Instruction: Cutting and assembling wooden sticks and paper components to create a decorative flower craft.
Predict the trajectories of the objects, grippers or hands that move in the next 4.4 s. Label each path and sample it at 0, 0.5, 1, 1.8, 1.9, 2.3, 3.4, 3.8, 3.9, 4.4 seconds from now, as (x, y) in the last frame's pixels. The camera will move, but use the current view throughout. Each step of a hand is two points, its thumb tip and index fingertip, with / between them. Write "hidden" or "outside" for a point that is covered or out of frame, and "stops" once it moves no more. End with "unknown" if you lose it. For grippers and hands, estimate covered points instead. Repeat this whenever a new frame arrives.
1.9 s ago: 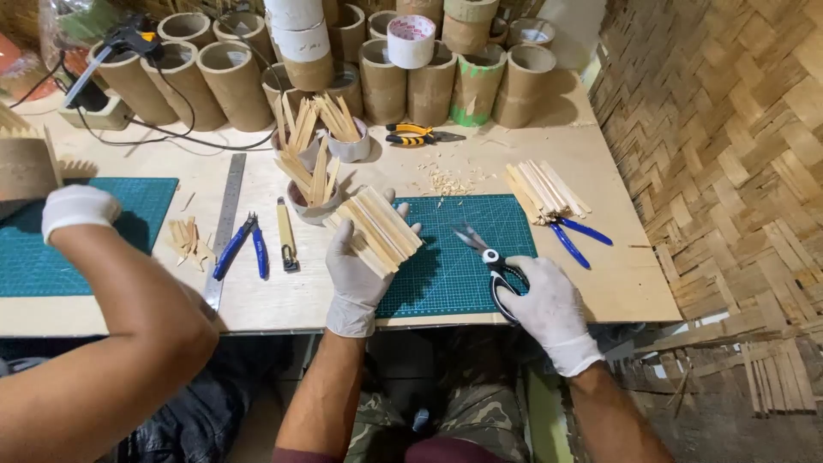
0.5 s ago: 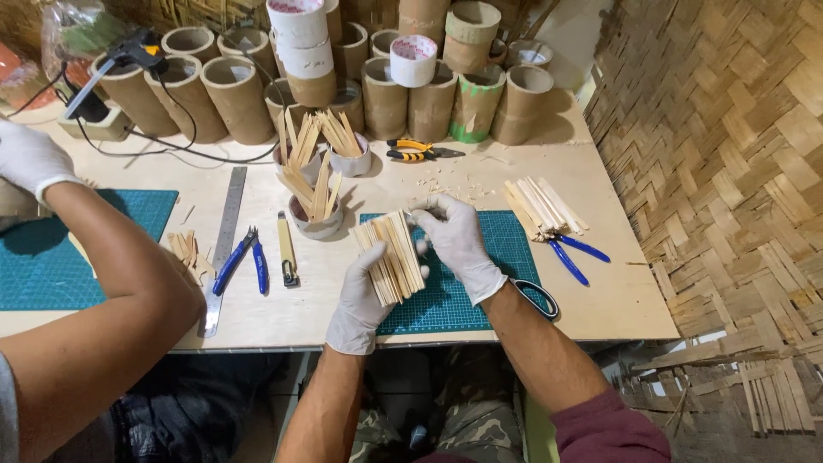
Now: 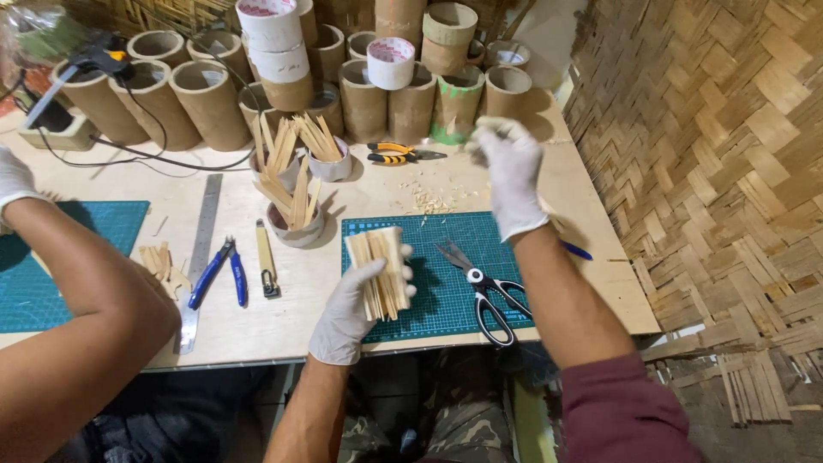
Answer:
pile of pale wooden sticks: (524, 203) (524, 203) (524, 203) (524, 203) (524, 203) (524, 203) (532, 194) (532, 203) (532, 201) (547, 213)
blue-handled cutters: (575, 250) (575, 250) (575, 250) (575, 250) (575, 250) (559, 248) (586, 287) stops
thin rubber band: (481, 132) (498, 92) (483, 153) stops
left hand: (391, 255)/(400, 238) (370, 248)/(384, 223) (365, 246)/(376, 224) (375, 251)/(384, 231) (373, 249)/(386, 232) (374, 243)/(389, 236) (370, 246)/(387, 229) (366, 245)/(383, 227) (366, 246)/(382, 227) (361, 238)/(379, 234)
right hand: (475, 132)/(480, 124) (498, 91)/(502, 84) (506, 136)/(497, 128) (510, 216)/(538, 193) (510, 214)/(545, 184) (541, 267)/(571, 245) (527, 208)/(541, 175) (521, 212)/(545, 182) (520, 214)/(548, 186) (488, 245)/(506, 220)

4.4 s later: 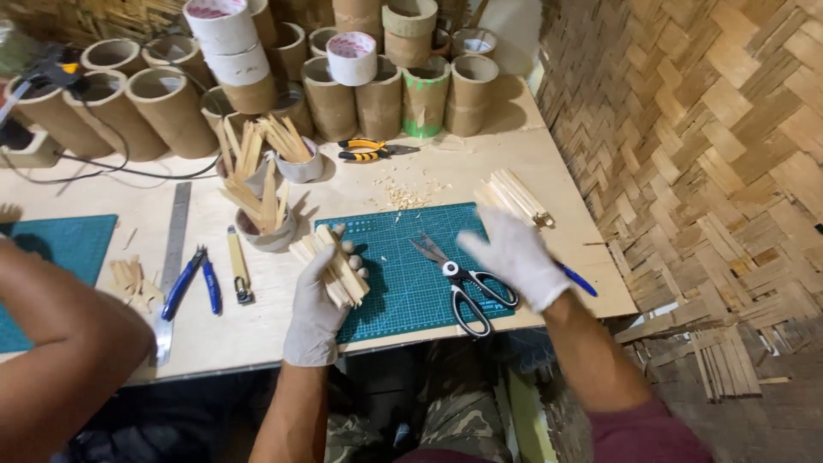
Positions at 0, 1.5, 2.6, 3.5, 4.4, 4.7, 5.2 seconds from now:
black and white scissors: (453, 271) (445, 217) (476, 265) stops
bundle of trimmed wooden sticks: (332, 265) (299, 304) (279, 327) (293, 335) (290, 308) (346, 225) (358, 226)
left hand: (327, 238)/(346, 233) (300, 280)/(309, 262) (297, 300)/(289, 289) (314, 309)/(305, 311) (304, 278)/(300, 262) (373, 225)/(368, 228) (378, 242)/(352, 210)
right hand: (454, 237)/(474, 211) (464, 238)/(466, 212) (469, 328)/(492, 257) (474, 326)/(491, 249) (468, 306)/(506, 239) (410, 255)/(384, 209) (339, 263)/(344, 186)

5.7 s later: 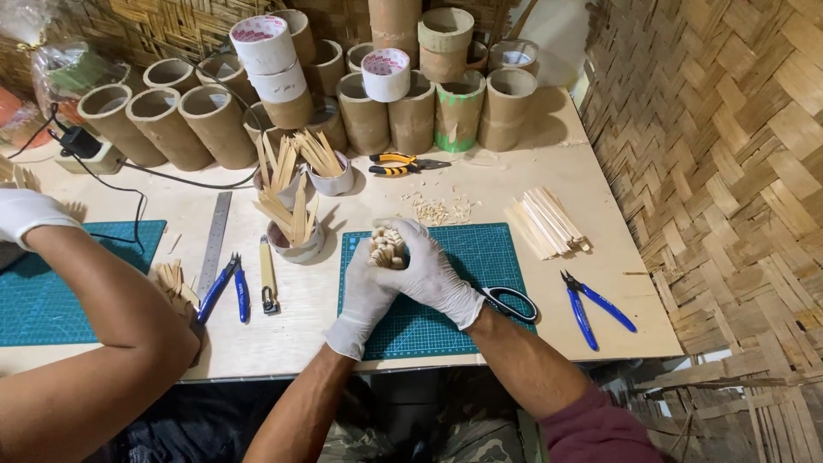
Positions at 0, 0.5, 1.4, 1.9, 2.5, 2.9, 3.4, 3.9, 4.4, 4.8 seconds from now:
bundle of trimmed wooden sticks: (387, 247) (406, 246) (395, 258) (390, 266) (387, 279) (391, 260) (377, 253) (380, 252) (373, 252) (366, 250)
left hand: (409, 270)/(386, 246) (433, 273)/(402, 229) (421, 277)/(405, 246) (417, 269)/(398, 243) (412, 264)/(394, 247) (414, 261)/(397, 246) (408, 253)/(391, 243) (404, 253)/(387, 252) (400, 255)/(390, 258) (387, 247)/(377, 255)
right hand: (367, 276)/(376, 221) (372, 257)/(376, 232) (371, 292)/(374, 224) (362, 300)/(360, 226) (358, 312)/(367, 211) (375, 294)/(380, 218) (393, 252)/(388, 228) (402, 241)/(398, 234) (400, 242)/(397, 234) (406, 240)/(402, 237)

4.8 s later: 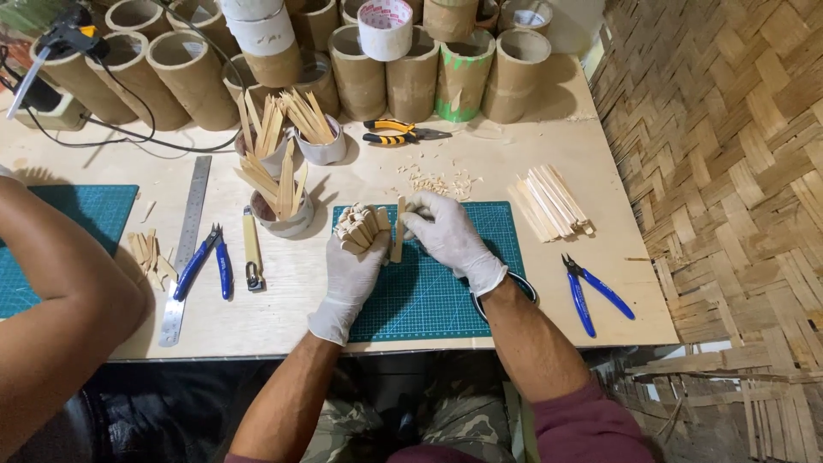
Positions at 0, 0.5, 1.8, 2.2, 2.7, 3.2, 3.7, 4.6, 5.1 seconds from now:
bundle of trimmed wooden sticks: (360, 228) (379, 232) (395, 234) (401, 228) (396, 226) (403, 228) (388, 232) (391, 232) (443, 206)
left hand: (383, 225)/(372, 234) (401, 243)/(385, 212) (421, 268)/(376, 199) (422, 266)/(369, 199) (428, 273)/(346, 196) (429, 265)/(361, 197) (408, 267)/(351, 197) (416, 266)/(353, 198) (432, 287)/(369, 194)
right hand: (403, 218)/(399, 214) (398, 219)/(392, 210) (390, 245)/(375, 210) (379, 242)/(376, 198) (370, 250)/(386, 175) (378, 239)/(382, 203) (363, 238)/(372, 193) (361, 256)/(368, 226) (415, 187)/(432, 176)

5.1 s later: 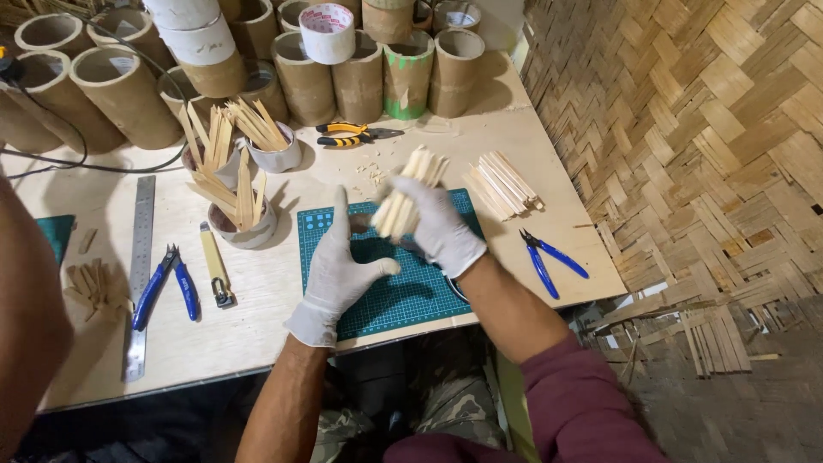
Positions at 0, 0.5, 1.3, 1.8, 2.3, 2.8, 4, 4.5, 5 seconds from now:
bundle of trimmed wooden sticks: (409, 193) (463, 193) (502, 140) (517, 173) (501, 170) (493, 183) (497, 172) stops
left hand: (410, 269)/(335, 190) (378, 236)/(345, 189) (370, 240)/(367, 213) (371, 240)/(369, 215) (370, 237)/(369, 213) stops
right hand: (382, 176)/(394, 167) (439, 202)/(447, 191) (472, 166)/(494, 148) (482, 181)/(530, 144) (479, 193)/(514, 134) (458, 182)/(471, 155) (478, 182)/(507, 130) (478, 189)/(517, 142) (480, 186)/(517, 147)

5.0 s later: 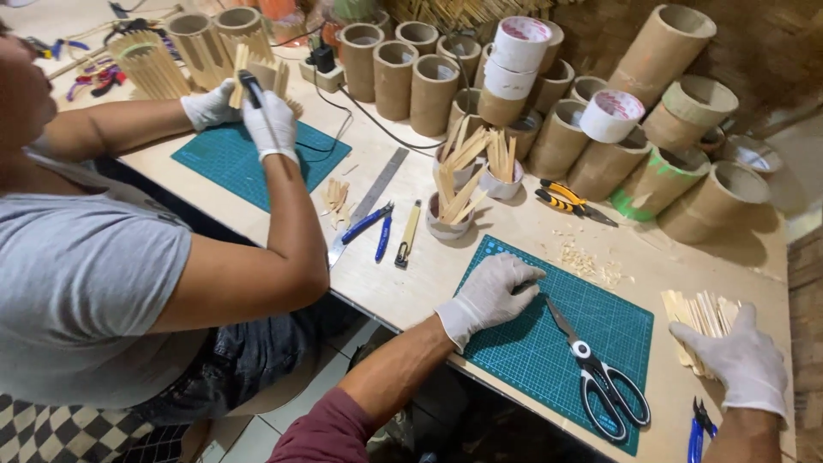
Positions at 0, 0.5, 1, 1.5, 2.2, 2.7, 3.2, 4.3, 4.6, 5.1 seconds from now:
stack of white tape rolls: (517, 58) (517, 58) (517, 58) (517, 58) (517, 58) (517, 58) (517, 58) (534, 2) outside (578, 71)
left hand: (536, 289)/(543, 276) (537, 286)/(545, 270) (601, 287)/(614, 272) (570, 271)/(581, 259) (573, 258)/(571, 263) (572, 262)/(576, 258) (574, 261)/(582, 254) (573, 259)/(581, 261) (576, 257)/(582, 256) (576, 262)/(582, 263)
right hand: (674, 322)/(745, 313) (674, 325)/(740, 308) (704, 309)/(770, 303) (701, 307)/(738, 307) (702, 300)/(747, 292) (713, 301)/(741, 287) (628, 207)/(637, 188) (520, 24)/(529, 27) (540, 7)/outside (570, 107)/(602, 85)

